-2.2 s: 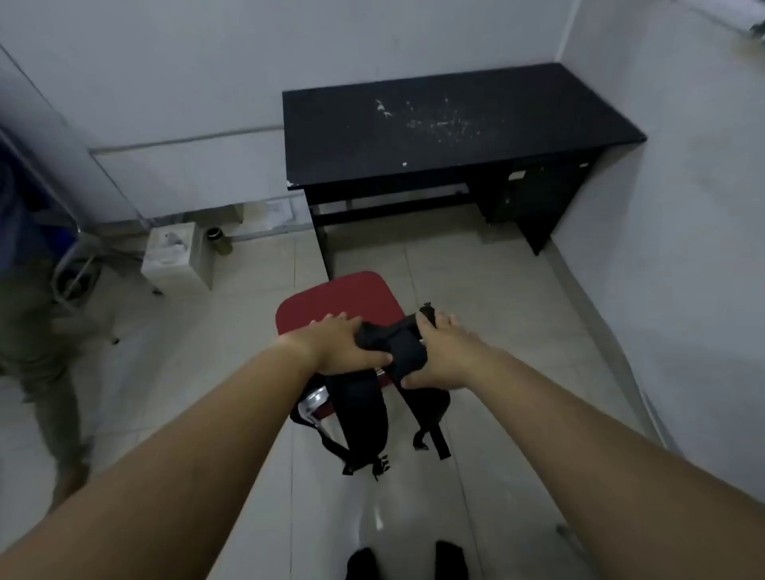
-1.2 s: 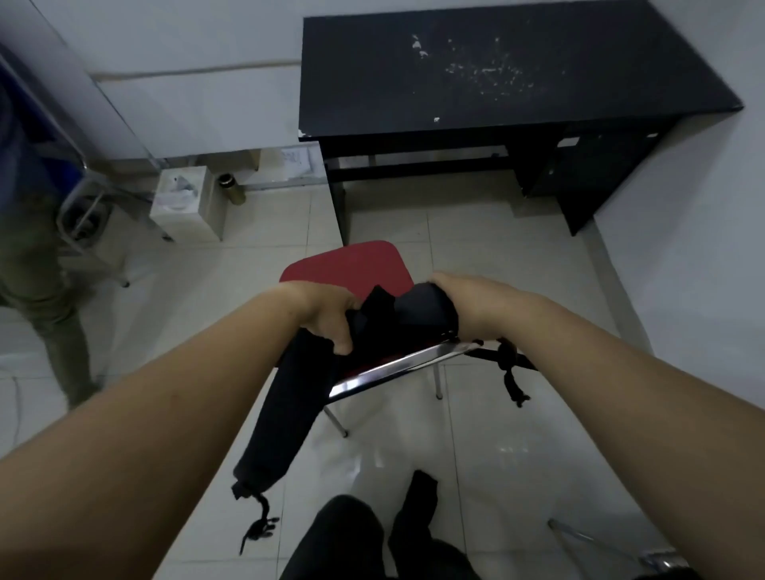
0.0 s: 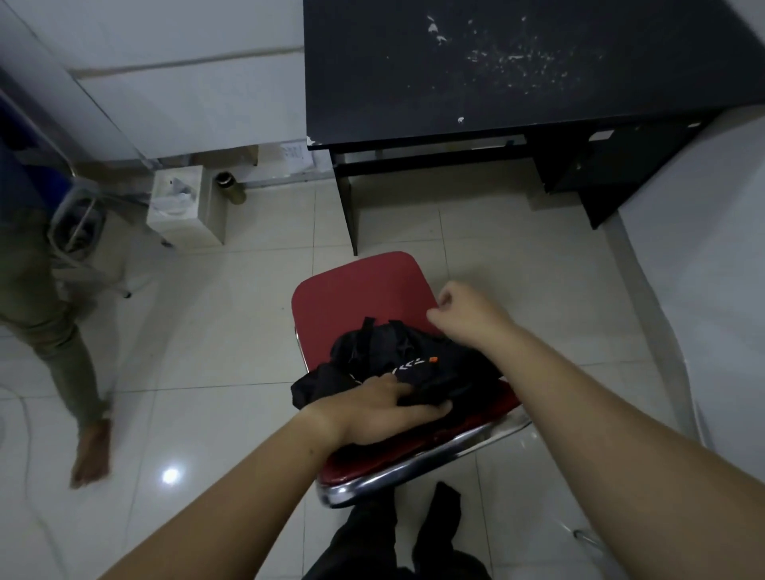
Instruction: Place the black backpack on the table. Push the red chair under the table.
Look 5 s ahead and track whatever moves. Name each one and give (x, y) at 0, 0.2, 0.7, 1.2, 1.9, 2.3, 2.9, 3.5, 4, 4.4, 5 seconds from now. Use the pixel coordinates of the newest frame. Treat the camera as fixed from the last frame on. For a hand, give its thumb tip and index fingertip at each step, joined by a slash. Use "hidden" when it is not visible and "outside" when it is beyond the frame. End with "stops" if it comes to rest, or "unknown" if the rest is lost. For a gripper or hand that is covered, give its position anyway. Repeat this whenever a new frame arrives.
black backpack: (400, 377) (398, 388) (393, 395) (393, 393) (538, 267) (717, 217) outside outside outside outside outside
left hand: (449, 401)/(442, 398) (417, 374)/(426, 387) (373, 381)/(317, 364) (342, 354)/(338, 339) (481, 192)/(478, 174) (651, 134)/(638, 131) outside outside outside outside (687, 2)/outside
right hand: (431, 312)/(439, 312) (420, 360)/(445, 345) (424, 380)/(444, 360) (417, 349)/(429, 336) (576, 199)/(601, 156) outside outside outside outside outside outside

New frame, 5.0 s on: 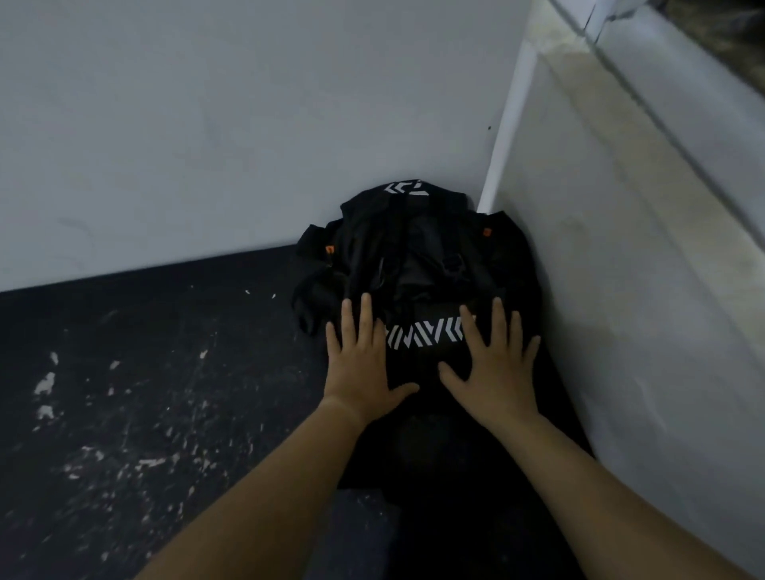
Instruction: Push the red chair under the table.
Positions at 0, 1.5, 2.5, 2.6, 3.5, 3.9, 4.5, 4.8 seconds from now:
black backpack: (421, 317) (428, 300) (423, 313) stops
left hand: (419, 380)/(379, 311) (431, 359)/(415, 318) (402, 472)/(381, 412) (380, 506)/(369, 432) unknown
right hand: (439, 364)/(467, 304) (456, 345)/(475, 306) (456, 482)/(486, 402) (442, 508)/(480, 418) unknown

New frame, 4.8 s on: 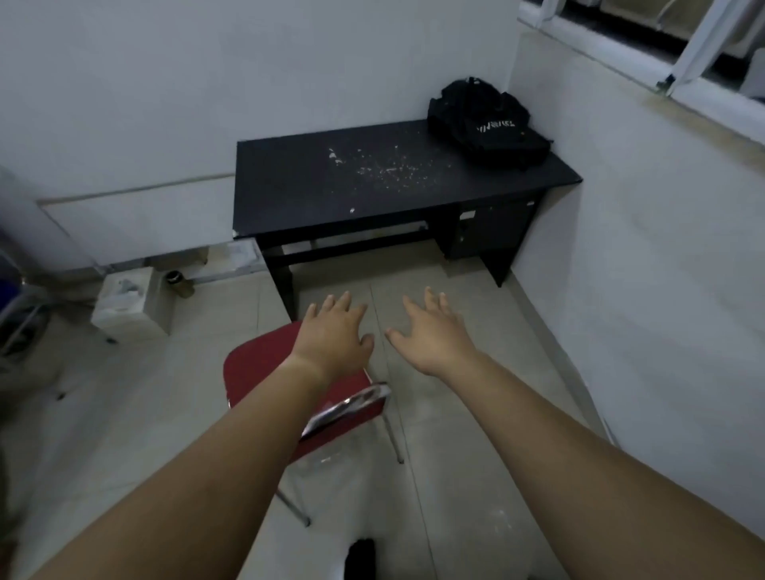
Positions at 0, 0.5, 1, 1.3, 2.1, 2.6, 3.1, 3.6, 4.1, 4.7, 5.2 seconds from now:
red chair with metal frame: (313, 389) (313, 389) (308, 388) (309, 385) (365, 370) (368, 361) (368, 341) (368, 319) (370, 307) (368, 287) (374, 280)
left hand: (372, 335)/(363, 300) (281, 457)/(267, 402) (250, 471)/(263, 454) (249, 466)/(268, 452) (299, 420)/(301, 410) (312, 397)/(324, 396) (338, 357)/(345, 353) (348, 313)/(352, 310) (351, 289)/(359, 289) (344, 256)/(353, 255) (345, 230)/(352, 229)
right hand: (388, 327)/(408, 292) (325, 427)/(323, 367) (350, 417)/(334, 409) (347, 419)/(334, 417) (376, 422)/(378, 408) (404, 390)/(390, 384) (421, 344)/(410, 343) (418, 302)/(411, 301) (426, 277)/(415, 276) (412, 247)/(406, 246) (408, 221)/(402, 219)

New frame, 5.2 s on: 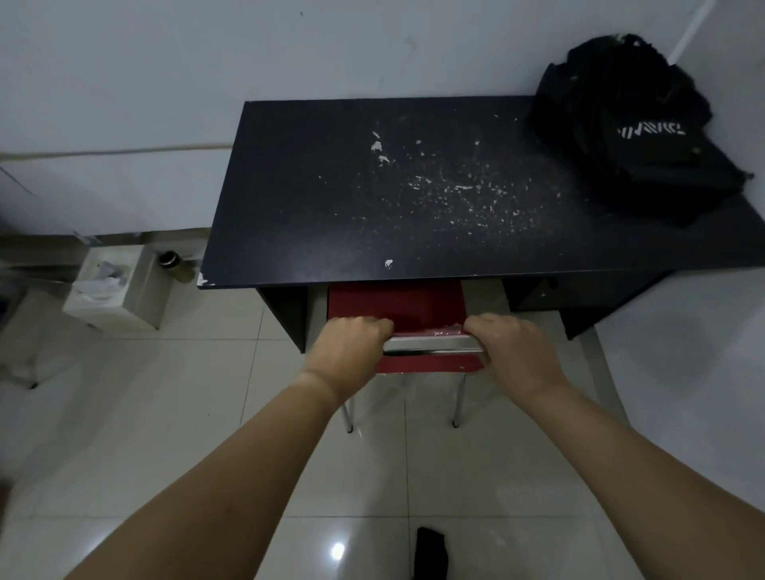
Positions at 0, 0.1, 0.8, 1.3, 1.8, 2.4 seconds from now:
red chair with metal frame: (406, 317) (410, 313) (421, 306) (425, 300) (429, 301) (416, 312)
left hand: (363, 344)/(377, 343) (369, 338)/(381, 338) (371, 291)/(382, 288) (378, 284)/(386, 278) (378, 289)/(386, 279) (376, 293)/(364, 292)
right hand: (483, 347)/(472, 342) (485, 341)/(477, 338) (479, 297)/(472, 290) (475, 299)/(472, 285) (471, 293)/(473, 280) (459, 322)/(466, 284)

